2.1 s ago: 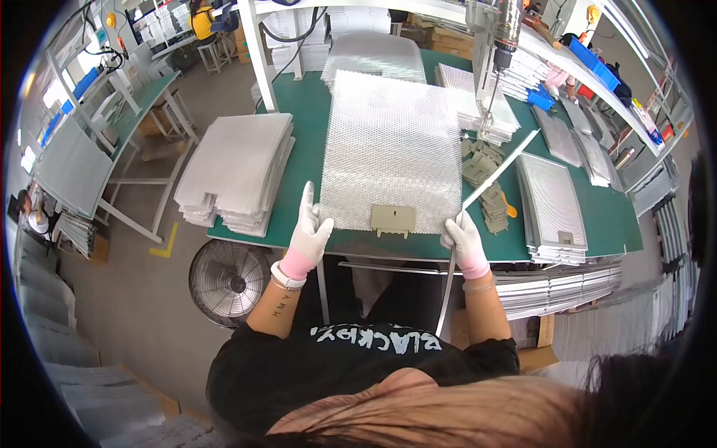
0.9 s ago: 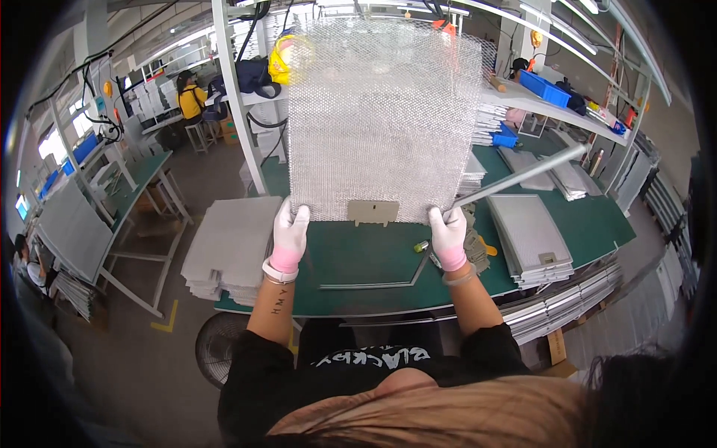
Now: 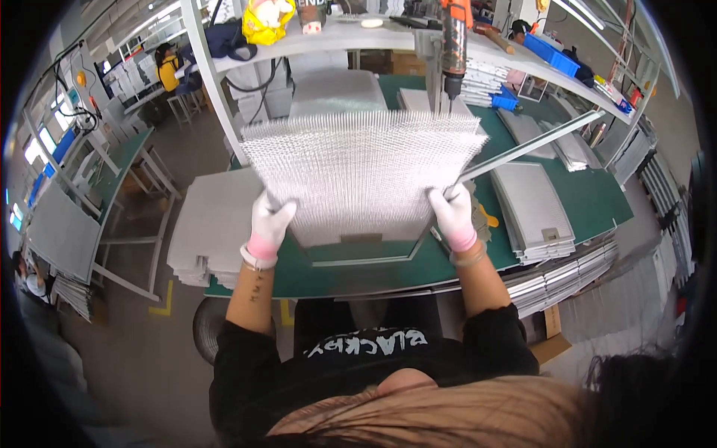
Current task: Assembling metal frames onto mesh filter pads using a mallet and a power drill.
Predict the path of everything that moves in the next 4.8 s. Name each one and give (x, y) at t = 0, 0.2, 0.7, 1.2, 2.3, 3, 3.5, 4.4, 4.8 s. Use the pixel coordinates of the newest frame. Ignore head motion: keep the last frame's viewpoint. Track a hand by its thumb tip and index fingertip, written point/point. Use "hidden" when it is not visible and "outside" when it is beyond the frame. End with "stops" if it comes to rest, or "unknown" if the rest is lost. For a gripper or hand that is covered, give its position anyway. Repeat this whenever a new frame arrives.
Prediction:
mesh filter pad with latch: (362, 181) (364, 193) (360, 211) (359, 222) (367, 314) (368, 302) (366, 315) (364, 317) (367, 229)
aluminum frame strip: (370, 230) (364, 219) (360, 226) (359, 224) (367, 314) (368, 302) (366, 315) (364, 317) (367, 229)
left hand: (293, 207)/(294, 183) (300, 209)/(296, 189) (299, 229)/(297, 215) (305, 239)/(305, 227) (341, 307)/(365, 284) (309, 303)/(328, 297) (308, 274)/(318, 270) (387, 274)/(398, 267) (268, 222)/(292, 219)
right hand: (426, 197)/(424, 187) (431, 194)/(430, 181) (416, 214)/(416, 203) (419, 224)/(417, 211) (450, 330)/(456, 323) (449, 325)/(446, 318) (447, 329)/(443, 322) (443, 330)/(437, 324) (434, 213)/(429, 214)

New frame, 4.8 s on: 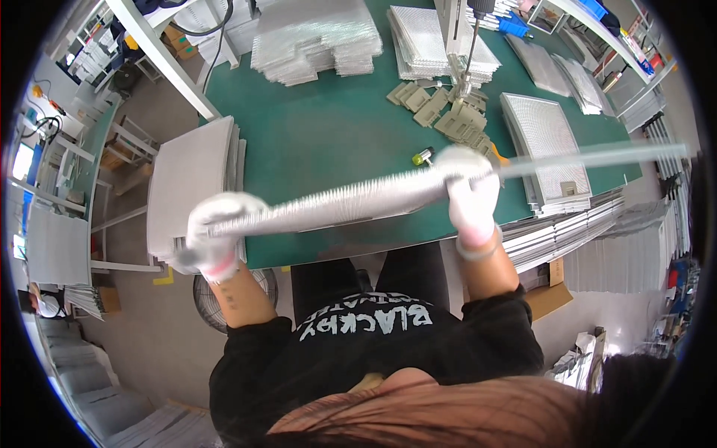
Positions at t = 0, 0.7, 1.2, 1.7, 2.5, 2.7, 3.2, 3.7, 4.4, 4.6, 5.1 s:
mesh filter pad with latch: (353, 204) (340, 180) (346, 175) (339, 180) (332, 176) (333, 177) (334, 183) (345, 187) (341, 196) (332, 207) (320, 209)
aluminum frame strip: (353, 204) (340, 180) (346, 175) (339, 180) (332, 176) (333, 177) (334, 183) (345, 187) (341, 191) (331, 203) (319, 206)
orange plastic scraper: (500, 156) (500, 156) (497, 158) (493, 155) (415, 221) (385, 209) (479, 179) (475, 185) (470, 194) stops
left hand: (224, 217)/(255, 201) (248, 184)/(243, 172) (240, 178)/(235, 164) (245, 176)/(240, 165) (253, 162)/(249, 153) (257, 167)/(254, 158) (259, 176)/(257, 167) (256, 184)/(253, 175) (257, 189)/(257, 180) (263, 193)/(261, 184) (258, 174)/(200, 159)
right hand: (441, 174)/(434, 173) (396, 202)/(408, 171) (503, 166)/(500, 152) (498, 167)/(500, 158) (437, 216)/(434, 215) (406, 213)/(403, 212) (473, 186)/(474, 175) (433, 137)/(431, 129) (443, 144)/(408, 125) (419, 158)/(383, 155) (373, 173)/(314, 162)

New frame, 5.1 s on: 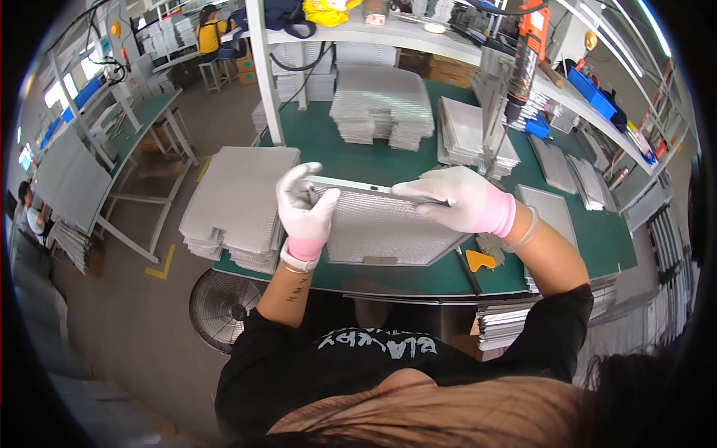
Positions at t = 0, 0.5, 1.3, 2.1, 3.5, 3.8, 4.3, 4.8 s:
mesh filter pad with latch: (383, 226) (380, 223) (379, 224) (372, 218) (372, 200) (370, 201) (366, 200) (364, 200)
aluminum frame strip: (383, 224) (380, 221) (379, 222) (372, 218) (372, 200) (370, 201) (366, 200) (364, 200)
mallet with black handle: (466, 267) (466, 267) (466, 267) (466, 267) (561, 193) (473, 248) (465, 246) (465, 246)
orange power drill with screw feeder: (523, 67) (523, 67) (523, 67) (523, 67) (523, 67) (523, 67) (524, 99) (532, 116)
left hand: (338, 191)/(300, 161) (326, 181)/(315, 165) (322, 186)/(315, 170) (310, 182)/(302, 164) (453, 206)/(455, 167) (457, 212)/(459, 179) (454, 211)/(448, 200) (463, 207)/(449, 211)
right hand: (427, 210)/(395, 189) (427, 198)/(396, 178) (368, 191)/(367, 176) (415, 178)/(413, 154) (532, 233)/(540, 199) (475, 261)/(479, 236) (541, 70)/(540, 36) (564, 70)/(554, 61)

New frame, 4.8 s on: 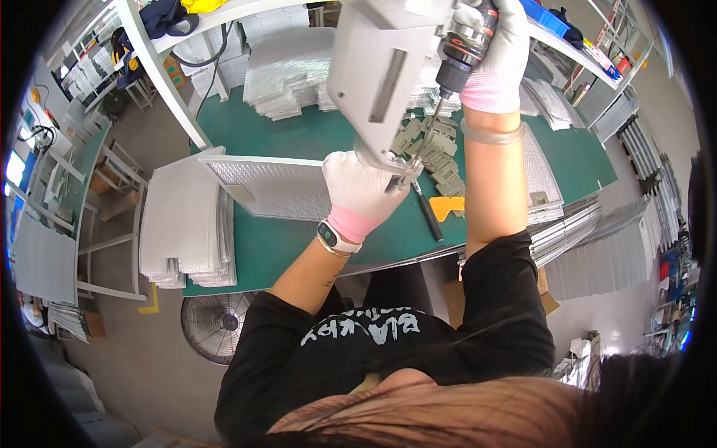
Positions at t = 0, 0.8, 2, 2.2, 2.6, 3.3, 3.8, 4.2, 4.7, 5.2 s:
mesh filter pad with latch: (291, 189) (293, 185) (298, 188) (302, 227) (314, 256) (369, 303) (372, 307) (378, 307) (382, 306) (336, 240)
aluminum frame strip: (291, 189) (293, 185) (298, 188) (302, 227) (314, 256) (368, 294) (370, 299) (376, 300) (381, 300) (336, 240)
orange power drill with screw feeder: (465, 43) (402, 55) (438, 48) (450, 47) (441, 63) (428, 141) (421, 152) (413, 179) (413, 183) (489, 14)
left hand: (407, 166)/(392, 174) (397, 174)/(394, 174) (393, 181)/(389, 176) (351, 271)/(335, 273) (311, 286)/(306, 262) (374, 296)/(368, 284) (380, 302)/(377, 286) (386, 301)/(385, 286) (390, 300)/(390, 283) (331, 182)/(314, 181)
right hand: outside (413, 20)/outside (449, 4)/(426, 4) outside (460, 16)/(435, 19) (451, 126)/(408, 71) (435, 145)/(401, 91) (413, 212)/(383, 155) (417, 215)/(381, 165) (481, 5)/outside

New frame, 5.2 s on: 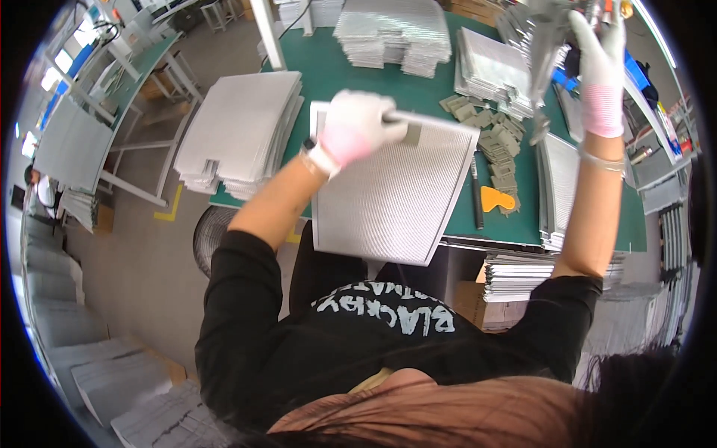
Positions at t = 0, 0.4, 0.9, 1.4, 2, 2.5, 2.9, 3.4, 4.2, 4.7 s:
mesh filter pad with latch: (387, 187) (395, 201) (559, 184) (569, 187) stops
aluminum frame strip: (387, 187) (395, 201) (559, 184) (569, 187) stops
orange power drill with screw feeder: (583, 28) (552, 12) stops
fine notched mesh sheet: (237, 123) (237, 123) (237, 123) (236, 114) (226, 120) (319, 116) (389, 155) stops
left hand: (400, 130)/(383, 124) (440, 160)/(422, 151) (254, 171)/(217, 157) (235, 155)/(208, 149) (218, 170)/(195, 151) (327, 203)/(299, 179) (390, 65)/(376, 61) (373, 29)/(353, 23) (345, 2)/outside outside
right hand: (578, 18)/(607, 6) (486, 172)/(491, 116) (592, 249)/(599, 238) (568, 231)/(576, 227) (482, 183)/(491, 168) (435, 179)/(444, 153) (398, 186)/(399, 160) stops

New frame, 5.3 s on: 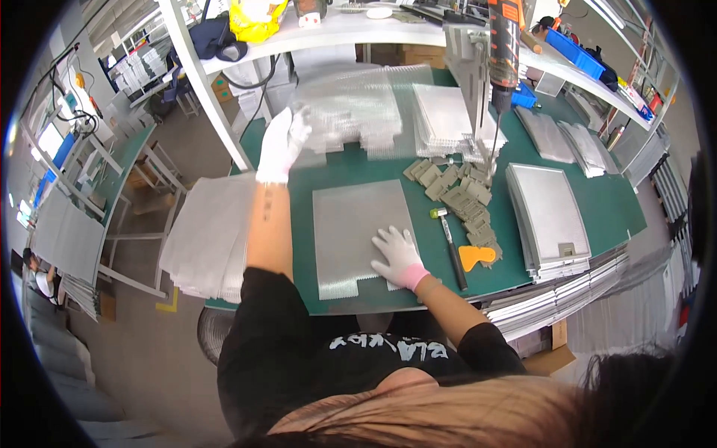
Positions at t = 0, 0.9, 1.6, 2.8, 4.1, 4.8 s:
fine notched mesh sheet: (363, 236) (360, 241) (360, 240) (352, 234) (358, 238) (363, 259)
shiny notched mesh sheet: (353, 112) (359, 237) (360, 237) (352, 232) (358, 237) (363, 258)
coarse notched mesh sheet: (448, 112) (448, 112) (448, 112) (337, 162) (358, 235) (363, 257)
left hand: (285, 116)/(291, 110) (330, 261)/(306, 244) (329, 264)/(303, 244) (365, 259)/(353, 230) (338, 275)/(314, 248) (340, 296)/(329, 263)
right hand: (375, 261)/(374, 238) (398, 246)/(412, 211) (398, 245)/(407, 221) (381, 262)/(416, 209) (400, 263)/(411, 234) (459, 206)/(459, 204)

